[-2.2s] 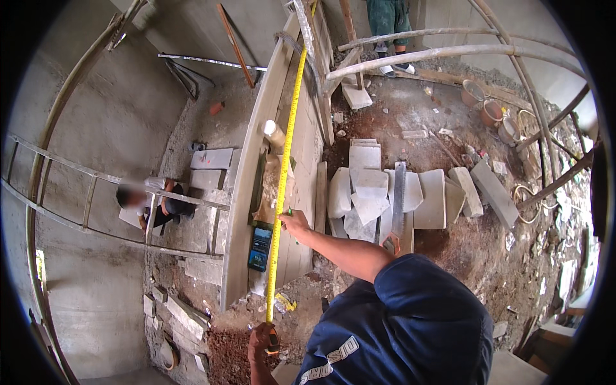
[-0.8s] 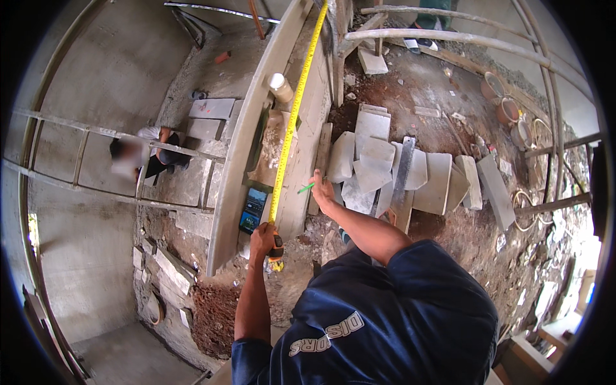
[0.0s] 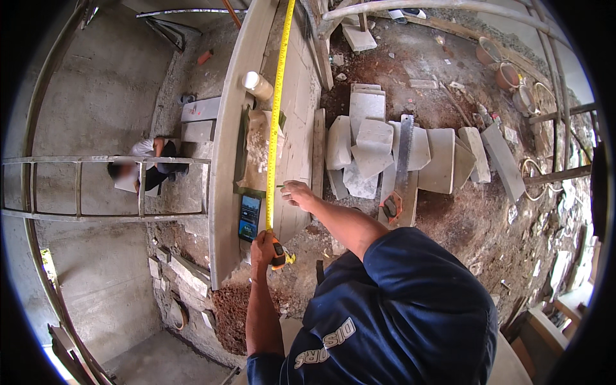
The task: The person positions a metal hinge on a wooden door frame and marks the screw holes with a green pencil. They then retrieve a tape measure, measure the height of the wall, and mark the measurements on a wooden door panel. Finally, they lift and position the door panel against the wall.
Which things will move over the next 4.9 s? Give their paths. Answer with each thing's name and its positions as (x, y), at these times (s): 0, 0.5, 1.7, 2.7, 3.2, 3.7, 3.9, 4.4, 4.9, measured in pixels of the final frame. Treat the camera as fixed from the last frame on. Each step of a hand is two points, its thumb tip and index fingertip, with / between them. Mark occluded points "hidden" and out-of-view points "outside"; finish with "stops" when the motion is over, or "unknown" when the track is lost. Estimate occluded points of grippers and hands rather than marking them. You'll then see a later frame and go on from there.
green pencil: (281, 186) (283, 185) (321, 171) (317, 152) (347, 176) (367, 194) (367, 184) (374, 194) (365, 191)
right hand: (286, 183)/(283, 184) (287, 183)/(283, 183) (303, 138)/(303, 144) (305, 123)/(304, 127) (340, 179)/(343, 184) (365, 206)/(366, 202) (360, 197)/(363, 196) (371, 203)/(372, 201) (363, 193)/(364, 192)

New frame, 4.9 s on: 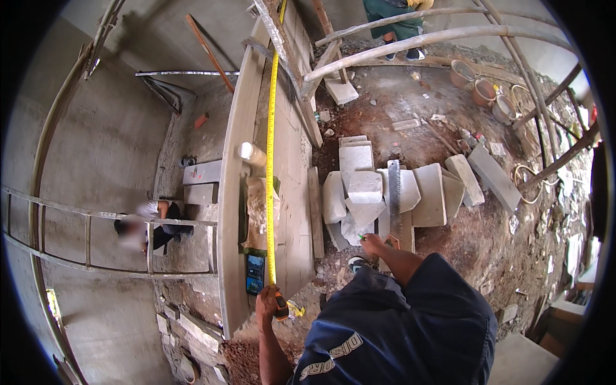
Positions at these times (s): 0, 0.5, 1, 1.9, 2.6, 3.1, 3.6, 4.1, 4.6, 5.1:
green pencil: (363, 239) (362, 238) (364, 236) (365, 240) (362, 240) (362, 238) (358, 237) (358, 245) (346, 222) (288, 151)
right hand: (361, 241)/(362, 240) (361, 241)/(362, 241) (364, 240)/(364, 240) (367, 249)/(369, 248) (365, 250)/(365, 248) (365, 249)/(365, 245) (359, 242)/(359, 241) (360, 250)/(360, 248) (347, 227)/(346, 228) (293, 155)/(292, 155)

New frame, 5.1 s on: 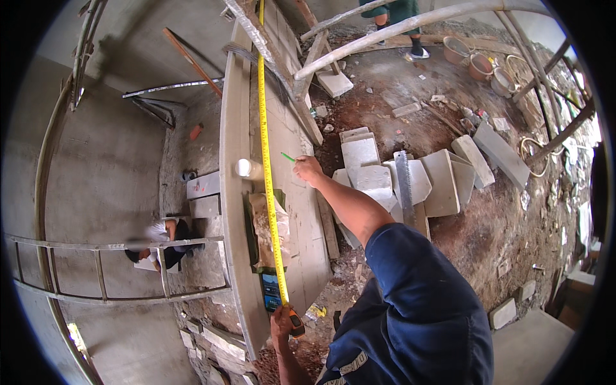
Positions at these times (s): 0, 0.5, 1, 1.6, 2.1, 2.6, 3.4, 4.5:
green pencil: (289, 158) (286, 152) (283, 151) (280, 155) (283, 155) (284, 146) (323, 197) (302, 172)
right hand: (295, 162)/(294, 162) (290, 158)/(289, 160) (287, 159)/(285, 160) (286, 160)/(285, 162) (288, 158)/(287, 161) (289, 155)/(288, 157) (328, 197)/(327, 197) (304, 180)/(303, 180)

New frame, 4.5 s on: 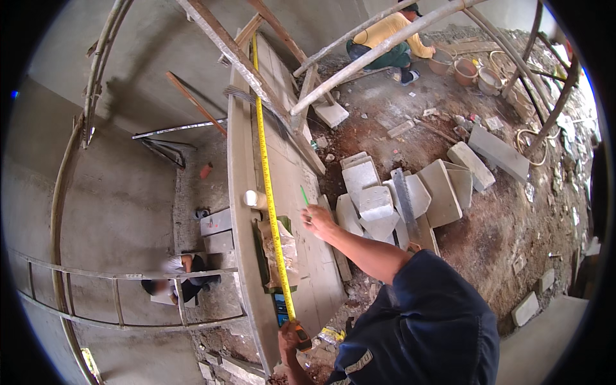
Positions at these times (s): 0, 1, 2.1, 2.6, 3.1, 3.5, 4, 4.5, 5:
orange and black tape measure: (302, 338) (307, 336) (313, 330) (318, 330) (323, 332) (323, 331) (331, 330) (339, 339) (352, 358)
green pencil: (305, 197) (263, 172) (255, 172) (250, 189) (251, 194) (255, 221) (260, 229) (266, 267) (282, 306)
left hand: (294, 322)/(298, 321) (298, 321)/(303, 319) (303, 312)/(310, 313) (308, 312)/(315, 312) (309, 313)/(317, 314) (312, 314)/(320, 313) (321, 312)/(328, 312) (326, 321)/(334, 320) (337, 342)/(345, 340)
right hand: (307, 205)/(306, 205) (265, 180)/(266, 181) (261, 182)/(262, 182) (260, 197)/(259, 198) (258, 203)/(258, 205) (264, 226)/(264, 227) (270, 233)/(269, 235) (276, 272)/(275, 271) (295, 313)/(293, 307)

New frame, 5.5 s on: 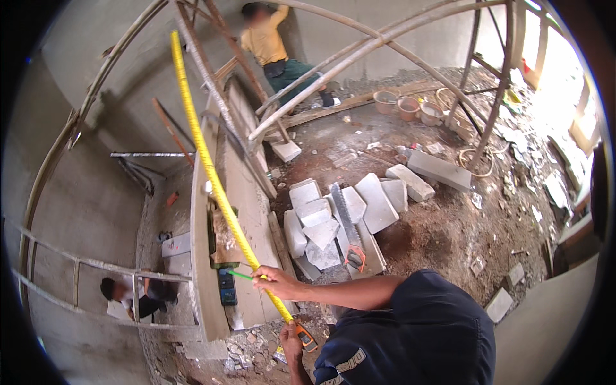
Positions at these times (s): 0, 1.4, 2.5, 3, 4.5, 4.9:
orange and black tape measure: (304, 337) (323, 334) (446, 258) (466, 218) (546, 212) (548, 182)
green pencil: (241, 275) (296, 303) (488, 233) (509, 218) (553, 216) (555, 186)
left hand: (291, 323)/(299, 325) (314, 317)/(320, 317) (453, 239)/(451, 249) (473, 202)/(471, 212) (546, 204)/(545, 213) (544, 180)/(545, 186)
right hand: (254, 283)/(252, 281) (308, 309)/(308, 307) (490, 243)/(485, 243) (505, 222)/(503, 224) (552, 210)/(548, 215) (555, 178)/(551, 185)

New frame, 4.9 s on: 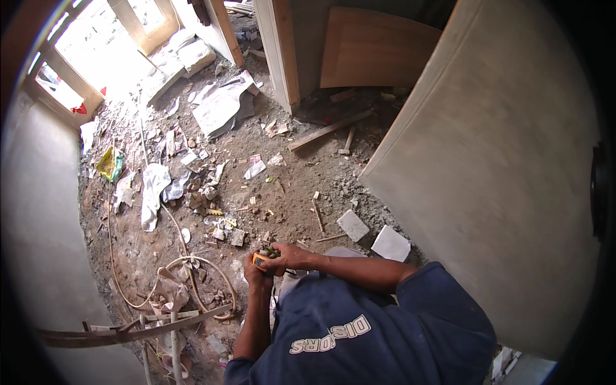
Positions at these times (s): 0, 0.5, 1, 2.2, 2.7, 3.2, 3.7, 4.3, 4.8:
orange and black tape measure: (262, 261) (265, 189) (299, 137) (333, 104) (351, 98) (375, 86) (397, 91) (417, 69) (403, 47)
green pencil: (272, 252) (272, 181) hidden hidden hidden hidden hidden (423, 70) (410, 47)
left hand: (252, 253)/(260, 249) (243, 187)/(260, 191) (264, 177)/(258, 178) (289, 119)/(293, 107) (277, 127)/(274, 132) (313, 78)/(311, 83) (320, 72)/(321, 74) (412, 60)/(410, 66) (400, 43)/(401, 46)
right hand: (265, 266)/(270, 260) (266, 189)/(265, 194) (301, 128)/(297, 137) (336, 98)/(331, 105) (356, 94)/(351, 99) (383, 83)/(379, 86) (403, 87)/(398, 89) (418, 66)/(416, 73) (406, 46)/(405, 47)

